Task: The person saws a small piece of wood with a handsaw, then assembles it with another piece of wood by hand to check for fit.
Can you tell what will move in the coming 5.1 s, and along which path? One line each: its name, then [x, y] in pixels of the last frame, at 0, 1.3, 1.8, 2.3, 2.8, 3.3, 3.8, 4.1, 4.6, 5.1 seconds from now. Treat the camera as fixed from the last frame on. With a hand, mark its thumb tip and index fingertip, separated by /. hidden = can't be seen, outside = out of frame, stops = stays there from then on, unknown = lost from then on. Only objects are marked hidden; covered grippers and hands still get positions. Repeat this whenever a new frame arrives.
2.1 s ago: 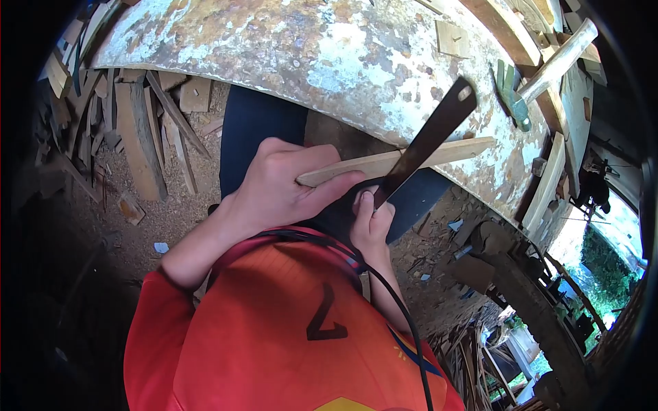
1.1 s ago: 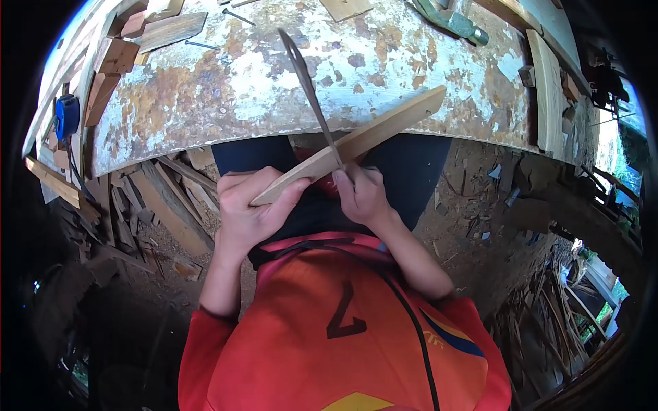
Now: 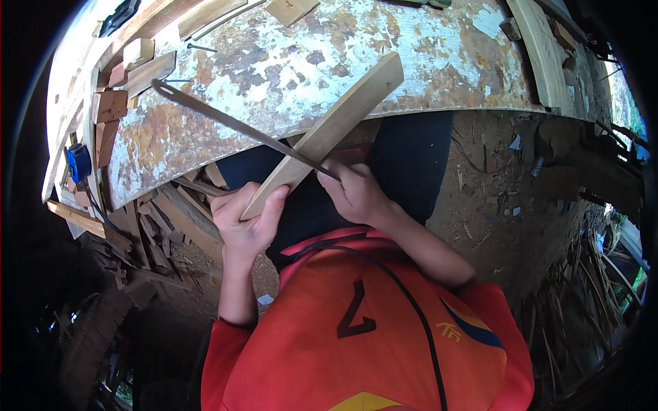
handsaw blade with blue handle: [252, 133] [293, 166] [242, 151] [295, 123] outside [273, 3] stops
flat wooden slat: [327, 134] [330, 134] [330, 134] [321, 133] [232, 132] [251, 149] [264, 107] [245, 46] [179, 59] [195, 128]
wooden offcut with a nail: hidden hidden hidden hidden hidden hidden hidden hidden outside [483, 11]
left hand: [283, 185]/[279, 194] [280, 185]/[273, 194] [281, 184]/[276, 195] [275, 177]/[276, 199] [195, 200]/[213, 219] [199, 221]/[209, 237] [194, 177]/[187, 156] [180, 112]/[168, 135] [159, 72]/[187, 79] [163, 150]/[189, 129]
right hand: [326, 180]/[322, 174] [332, 181]/[329, 166] [322, 181]/[319, 166] [342, 189]/[344, 193] [361, 107]/[361, 125] [344, 39]/[303, 9] [336, 77]/[346, 55] [316, 29]/[341, 6] outside outside

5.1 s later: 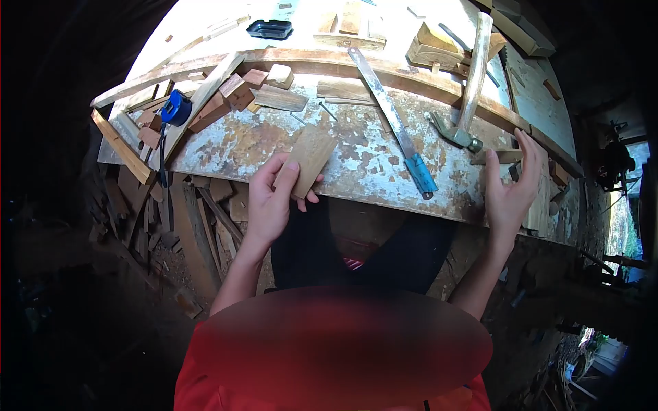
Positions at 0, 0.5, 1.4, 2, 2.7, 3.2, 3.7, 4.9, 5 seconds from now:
handsaw blade with blue handle: [392, 115] [402, 97] [428, 138] stops
flat wooden slat: [307, 160] [300, 170] [329, 159] [346, 166] stops
short flat wood piece: [343, 89] [343, 89] [345, 96] [302, 146] [316, 150] stops
short flat wood piece: [349, 102] [349, 102] [339, 108] [329, 144] [347, 156] [403, 136] [389, 149] [360, 145] [357, 146]
left hand: [292, 159]/[309, 159] [284, 175]/[301, 165] [315, 179]/[330, 149] [328, 170]/[308, 117] [322, 176]/[320, 120] [320, 170]/[318, 121] [325, 171]/[322, 122] stops
right hand: [493, 152]/[517, 132] [411, 125]/[413, 100] [350, 110]/[362, 90] [331, 172]/[323, 126] [357, 168]/[359, 150] [399, 150]/[407, 162] [378, 174]/[406, 172] [350, 165]/[360, 134] [349, 167]/[359, 135]

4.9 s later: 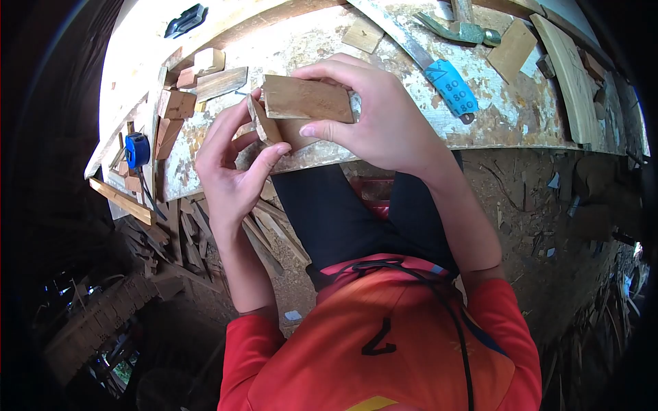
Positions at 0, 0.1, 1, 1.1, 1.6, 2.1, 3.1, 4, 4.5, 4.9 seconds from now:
short flat wood piece: [263, 121] [263, 121] [271, 115] [273, 115] [277, 116] [275, 113] [279, 117] [277, 126] stops
short flat wood piece: [306, 99] [304, 100] [310, 108] [310, 108] [312, 108] [312, 108] [314, 108] [320, 112] [322, 118] [323, 121]
left hand: [286, 145]/[252, 93] [287, 145]/[255, 92] [291, 142]/[266, 92] [292, 142]/[269, 89] [299, 142]/[273, 87] [300, 141]/[274, 74] [304, 137]/[281, 81] [301, 146]/[284, 88] [292, 146]/[283, 87] [301, 152]/[283, 87]
right hand: [306, 130]/[301, 84] [307, 132]/[302, 86] [310, 139]/[301, 88] [312, 138]/[301, 88] [315, 139]/[305, 88] [314, 141]/[307, 89] [317, 142]/[307, 87] [344, 135]/[320, 93] [344, 139]/[325, 99] [350, 139]/[328, 101]

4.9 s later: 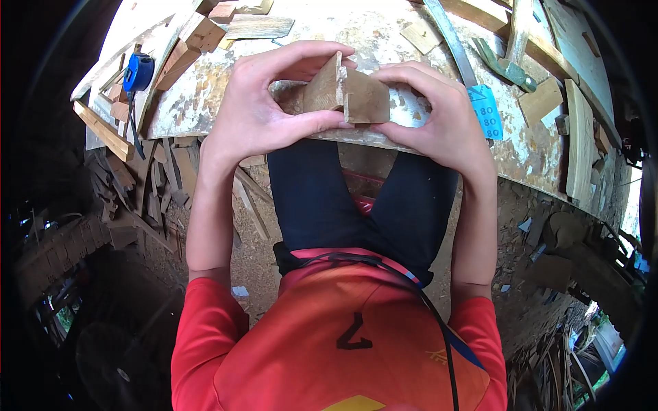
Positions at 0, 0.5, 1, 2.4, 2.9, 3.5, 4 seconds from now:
flat wooden slat: [358, 128] [358, 128] [358, 128] [358, 128] [329, 93] [373, 112] [393, 59]
short flat wood piece: [323, 86] [324, 93] [323, 91] [270, 73] [243, 86] [245, 90] [254, 92]
short flat wood piece: [367, 98] [367, 96] [367, 95] [371, 66] [347, 45] stops
left hand: [338, 119]/[347, 49] [337, 128]/[349, 56] [319, 134]/[317, 71] [299, 122]/[285, 67] [282, 129]/[262, 81] [282, 134]/[262, 83] [290, 136]/[270, 86]
right hand: [384, 125]/[379, 81] [385, 122]/[382, 80] [382, 118]/[383, 79] [385, 113]/[393, 69] [369, 99]/[393, 55] [390, 119]/[393, 94] [392, 77]/[407, 41]

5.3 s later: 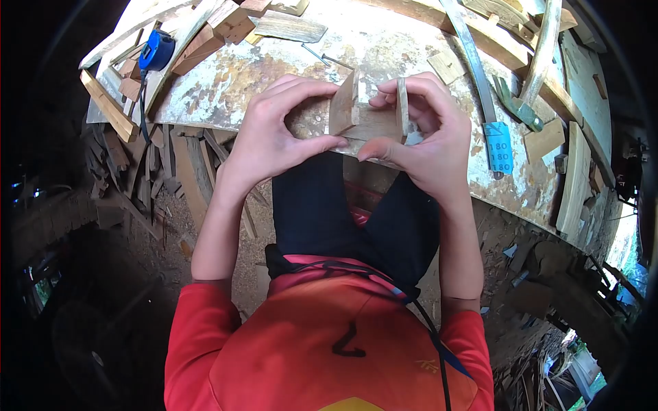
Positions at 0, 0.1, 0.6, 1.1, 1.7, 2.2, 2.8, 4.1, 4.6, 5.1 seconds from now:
flat wooden slat: [402, 108] [391, 112] [390, 112] [386, 116] [392, 113] [389, 111] [392, 114] [399, 114] stops
short flat wood piece: [344, 103] [345, 103] [353, 107] [354, 104] [359, 104] [355, 106] [354, 107] [360, 105] [362, 106] [362, 111]
left hand: [337, 139]/[336, 89] [338, 139]/[337, 90] [334, 137]/[345, 90] [336, 135]/[348, 86] [366, 148]/[394, 63] [365, 139]/[384, 74] [365, 136]/[385, 75] [329, 133]/[351, 88] [330, 130]/[348, 88] [333, 137]/[347, 92]
right hand: [352, 151]/[381, 89] [346, 153]/[380, 92] [346, 138]/[387, 94] [347, 137]/[372, 86] [348, 139]/[385, 91] [359, 131]/[384, 90] [391, 143]/[404, 101] [392, 145]/[408, 106] [398, 146]/[411, 103] [402, 145]/[409, 104]

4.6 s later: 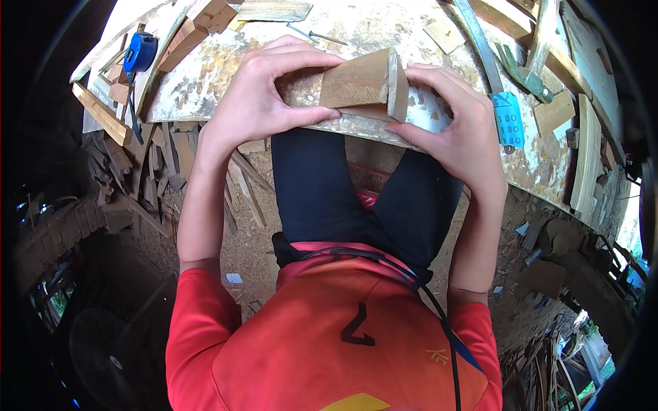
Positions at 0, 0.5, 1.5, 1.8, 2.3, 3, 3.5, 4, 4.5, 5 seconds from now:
flat wooden slat: [398, 87] [399, 88] [391, 88] [391, 87] [390, 87] [393, 87] [392, 87] [412, 1] outside outside
short flat wood piece: [356, 81] [356, 85] [344, 83] [344, 82] [343, 81] [346, 84] [346, 86] outside outside outside
short flat wood piece: [363, 115] [363, 115] [363, 115] [363, 115] [363, 115] [363, 115] [366, 116] [381, 43] outside [395, 8]
left hand: [324, 109]/[339, 63] [327, 116]/[337, 67] [326, 115]/[332, 66] [326, 115]/[331, 66] [326, 115]/[331, 66] [325, 118]/[332, 70] [326, 119]/[337, 70] [335, 53]/[342, 11] outside [354, 9]/outside
right hand: [398, 121]/[409, 72] [403, 120]/[406, 74] [403, 122]/[405, 74] [402, 121]/[407, 73] [400, 123]/[404, 73] [400, 123]/[403, 72] [400, 119]/[401, 72] [419, 60]/[414, 24] [438, 8]/outside [432, 18]/[431, 0]

